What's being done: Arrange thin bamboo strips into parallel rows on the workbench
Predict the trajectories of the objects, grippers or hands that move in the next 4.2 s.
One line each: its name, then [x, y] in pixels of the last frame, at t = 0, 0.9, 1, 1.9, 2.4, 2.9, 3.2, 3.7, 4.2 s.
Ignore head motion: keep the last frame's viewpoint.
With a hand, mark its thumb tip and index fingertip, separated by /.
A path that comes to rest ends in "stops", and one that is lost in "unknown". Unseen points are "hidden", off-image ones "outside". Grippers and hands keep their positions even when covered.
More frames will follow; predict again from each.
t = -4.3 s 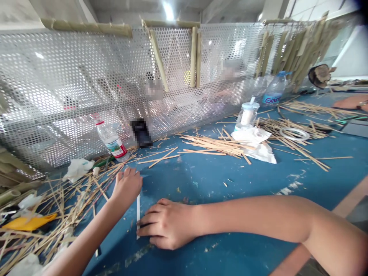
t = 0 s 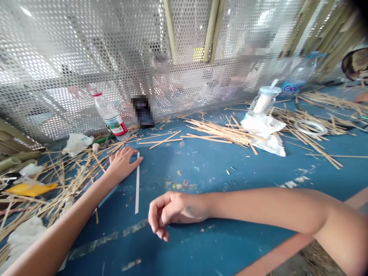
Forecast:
left hand: [142, 157]/[138, 153] [137, 150]/[135, 152] [137, 151]/[135, 153] [138, 151]/[139, 151] [138, 149]/[138, 150] [139, 151]/[138, 152] [139, 150]/[138, 152] [135, 149]/[138, 152] [139, 148]/[139, 151]
right hand: [164, 226]/[156, 229] [162, 218]/[152, 226] [161, 217]/[151, 225] [161, 215]/[151, 224] [161, 215]/[152, 223] [161, 215]/[152, 222] [160, 214]/[152, 223] [160, 219]/[152, 226] [161, 220]/[150, 223]

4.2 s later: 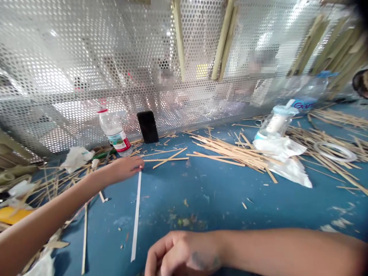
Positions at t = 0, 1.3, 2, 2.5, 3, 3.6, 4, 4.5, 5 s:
right hand: outside outside [158, 254]/[140, 254] [165, 255]/[152, 265] [164, 252]/[157, 266] [161, 250]/[158, 264] [161, 251]/[158, 264] [178, 172]/[171, 173] [181, 157]/[175, 156]

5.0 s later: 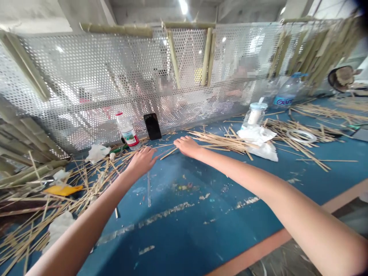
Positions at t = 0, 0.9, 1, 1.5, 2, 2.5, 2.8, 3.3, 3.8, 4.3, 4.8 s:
thin bamboo strip: [170, 145] [165, 159] [165, 160] [166, 160] [168, 160] [171, 158] [165, 161] [165, 161] [166, 161] [167, 161] [169, 160]
thin bamboo strip: [172, 152] [172, 152] [172, 152] [172, 152] [172, 151] [174, 150] [161, 156] [163, 159] stops
left hand: [157, 156]/[157, 151] [147, 161]/[149, 163] [147, 162]/[149, 164] [146, 164]/[150, 165] [142, 161]/[147, 163] [146, 162]/[150, 166] [145, 160]/[147, 161] [148, 163]/[149, 164] [151, 165]/[147, 165] stops
right hand: [180, 146]/[176, 146] [175, 156]/[176, 158] [175, 156]/[177, 159] [176, 156]/[177, 160] [179, 150]/[175, 149] [184, 145]/[184, 147] [174, 149]/[172, 152] [178, 156]/[174, 159] [178, 156]/[174, 160] [179, 157]/[178, 160] [185, 142]/[183, 144]

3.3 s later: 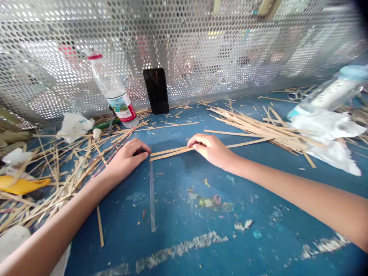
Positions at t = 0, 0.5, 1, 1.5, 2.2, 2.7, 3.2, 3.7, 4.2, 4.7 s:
thin bamboo strip: [249, 143] [249, 143] [249, 143] [249, 143] [209, 146] [174, 151] [179, 149] stops
thin bamboo strip: [231, 133] [231, 133] [231, 133] [231, 133] [231, 133] [231, 133] [231, 133] [231, 133] [230, 133] [211, 138]
left hand: [148, 153]/[150, 154] [153, 156]/[146, 156] [153, 156]/[147, 155] [153, 156]/[147, 154] [150, 153]/[149, 154] [152, 160]/[145, 162] [157, 163]/[144, 161] [156, 162]/[144, 162] [149, 152]/[145, 156] [161, 149]/[160, 149]
right hand: [195, 146]/[189, 150] [195, 146]/[189, 151] [196, 147]/[194, 151] [212, 126]/[206, 129] [218, 147]/[215, 147] [178, 157]/[173, 160] [177, 156]/[174, 162] [215, 149]/[215, 151] [239, 133]/[236, 131] [232, 140]/[229, 141]

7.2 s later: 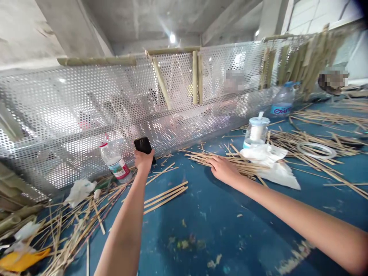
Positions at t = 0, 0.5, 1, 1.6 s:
left hand: [152, 149]/[140, 150] [148, 158]/[146, 155] [150, 159]/[148, 156] [150, 161]/[147, 154]

